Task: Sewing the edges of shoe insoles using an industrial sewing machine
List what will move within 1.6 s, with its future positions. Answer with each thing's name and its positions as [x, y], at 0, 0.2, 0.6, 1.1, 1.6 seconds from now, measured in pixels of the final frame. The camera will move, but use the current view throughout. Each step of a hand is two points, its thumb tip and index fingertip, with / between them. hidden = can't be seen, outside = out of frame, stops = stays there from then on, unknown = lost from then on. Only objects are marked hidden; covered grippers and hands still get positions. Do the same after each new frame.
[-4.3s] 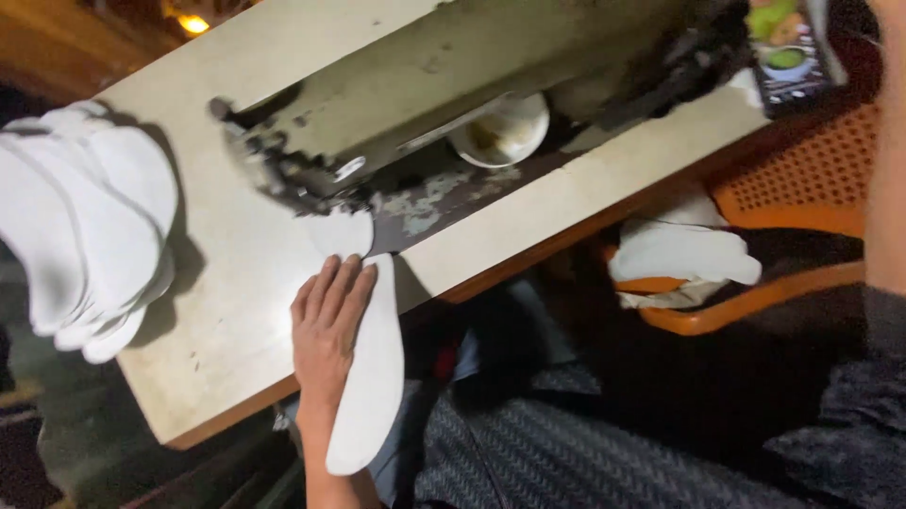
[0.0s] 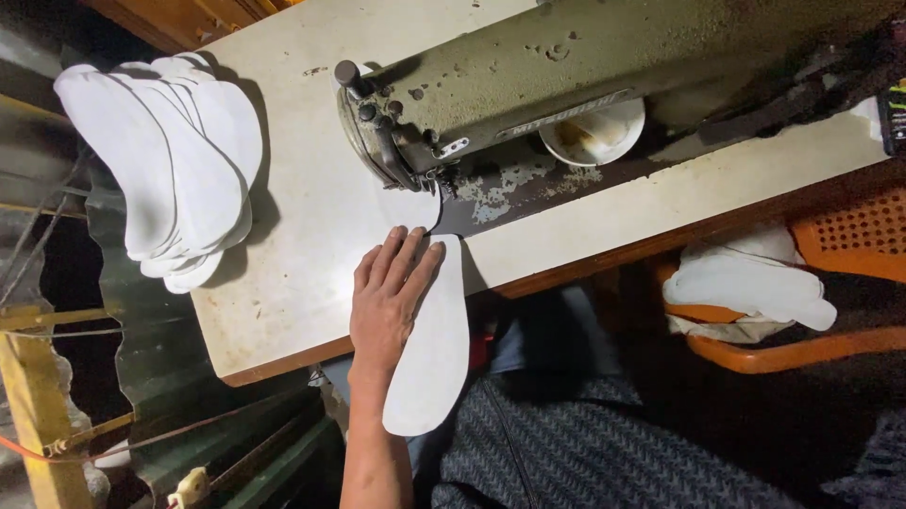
white shoe insole: [406, 206] [408, 206] [402, 201] [330, 68] [333, 77]
white shoe insole: [432, 336] [434, 336] [433, 325] [437, 305] [436, 290]
left hand: [420, 273]/[444, 245] [423, 273]/[444, 245] [424, 265]/[439, 238] [420, 249]/[426, 219] [403, 252]/[415, 219]

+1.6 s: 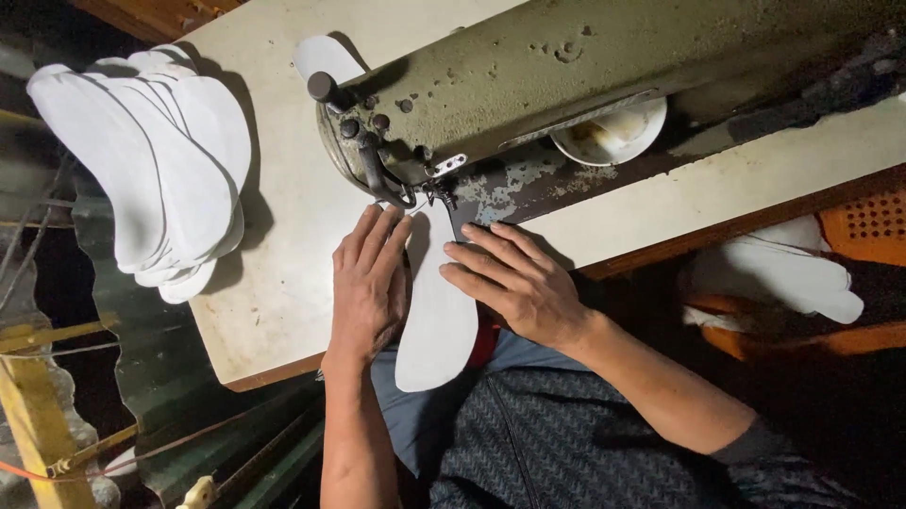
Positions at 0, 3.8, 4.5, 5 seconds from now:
left hand: [402, 255]/[413, 220] [422, 255]/[420, 222] [421, 256]/[421, 222] [416, 251]/[415, 217]

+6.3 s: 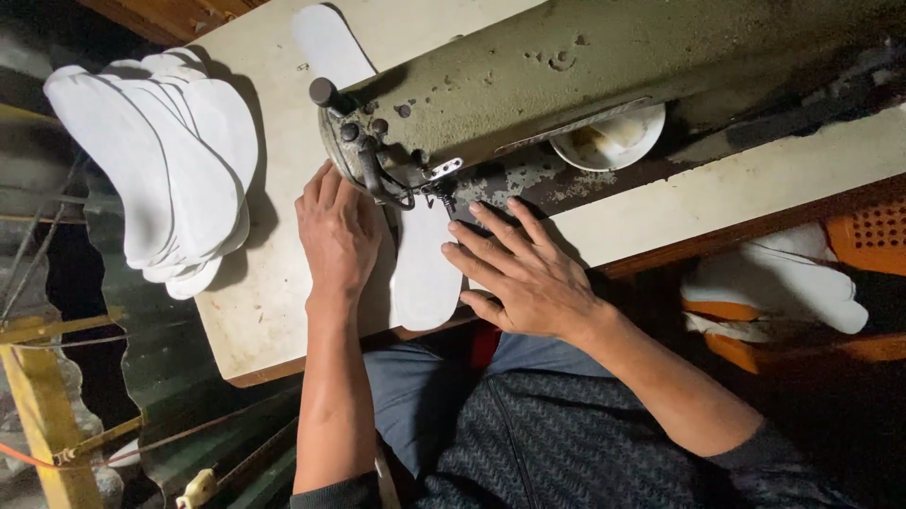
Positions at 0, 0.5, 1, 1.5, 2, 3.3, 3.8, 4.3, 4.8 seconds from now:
white shoe insole: [340, 68] [326, 63] [114, 117] [143, 168] stops
white shoe insole: [425, 243] [420, 238] [419, 235] [421, 237] [420, 234] [426, 232] [424, 230] [419, 224] [418, 226]
left hand: [361, 200]/[368, 186] [343, 188]/[356, 173] [131, 221]/[128, 202] [429, 304]/[409, 263] [449, 312]/[427, 263] [447, 307]/[440, 266] [448, 309]/[436, 263] [442, 294]/[432, 258] [439, 287]/[422, 246]

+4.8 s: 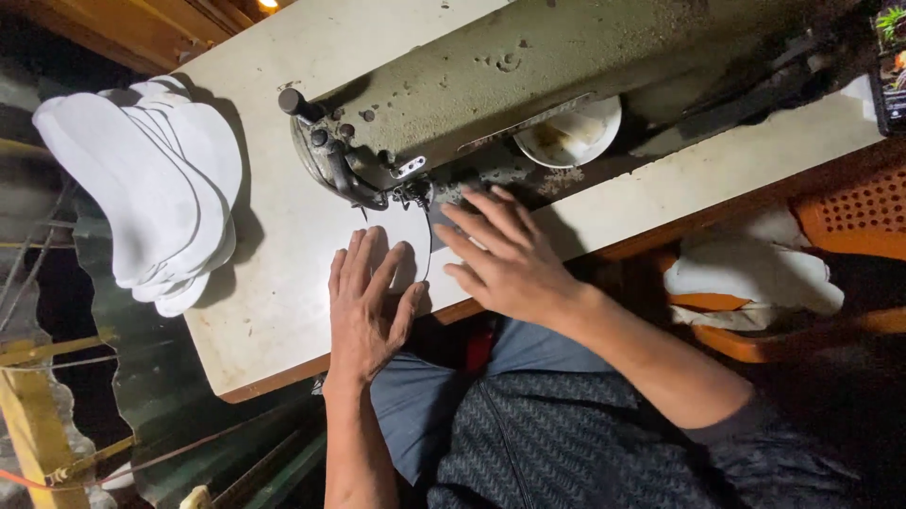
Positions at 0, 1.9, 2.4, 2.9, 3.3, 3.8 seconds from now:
left hand: [423, 285]/[403, 247] [420, 285]/[402, 242] [421, 279]/[398, 236] [418, 272]/[393, 230] [420, 271]/[388, 223] [421, 272]/[386, 221]

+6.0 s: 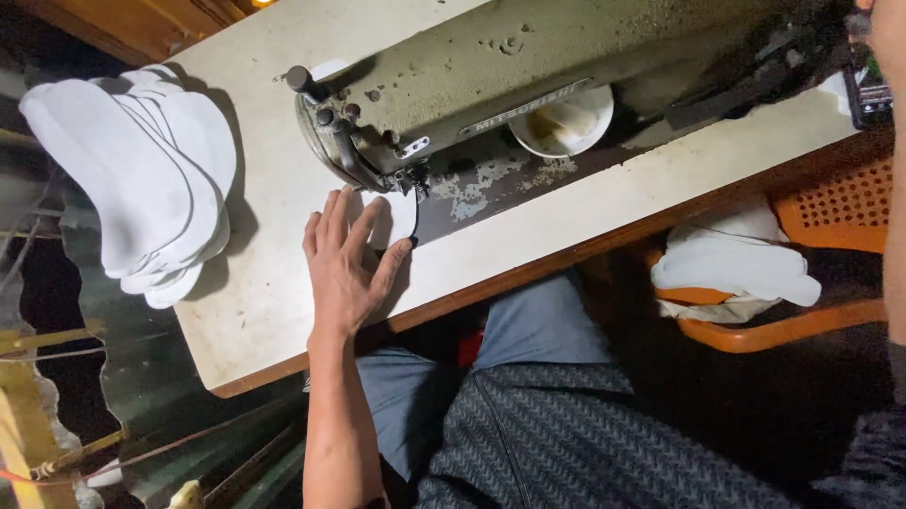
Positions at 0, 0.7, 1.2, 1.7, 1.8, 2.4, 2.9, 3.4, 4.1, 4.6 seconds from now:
white shoe insole: [391, 204] [391, 209] [392, 209] [398, 208] [401, 212] [388, 210] [317, 180] [314, 189] [316, 217] [346, 231]
left hand: [412, 244]/[381, 204] [411, 249]/[378, 198] [411, 245]/[383, 202] [404, 241]/[378, 210] [404, 243]/[375, 213] [395, 236]/[370, 211] [398, 237]/[369, 207] [394, 239]/[368, 204] [393, 245]/[362, 215] [386, 251]/[353, 223]

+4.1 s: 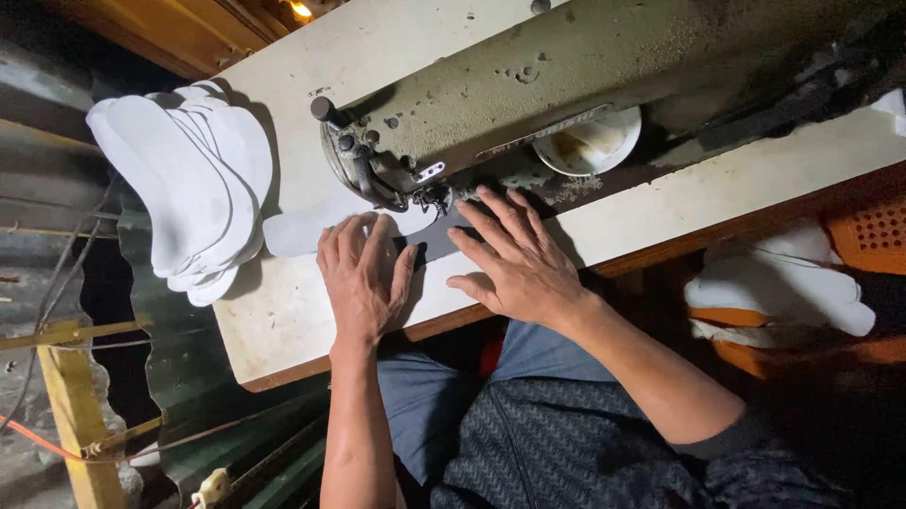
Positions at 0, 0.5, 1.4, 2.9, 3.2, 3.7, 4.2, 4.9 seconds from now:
white shoe insole: [344, 219] [372, 234] [390, 249] [430, 262] [431, 257] [432, 250] [431, 247] [431, 241]
left hand: [417, 249]/[389, 218] [410, 254]/[380, 226] [415, 316]/[385, 283] [476, 349]/[454, 317] [476, 338]/[452, 308] [477, 328]/[451, 293] [474, 320]/[450, 287] [468, 312]/[447, 280]
right hand: [449, 283]/[450, 233] [449, 283]/[453, 235] [455, 282]/[463, 233] [460, 262]/[459, 232] stops

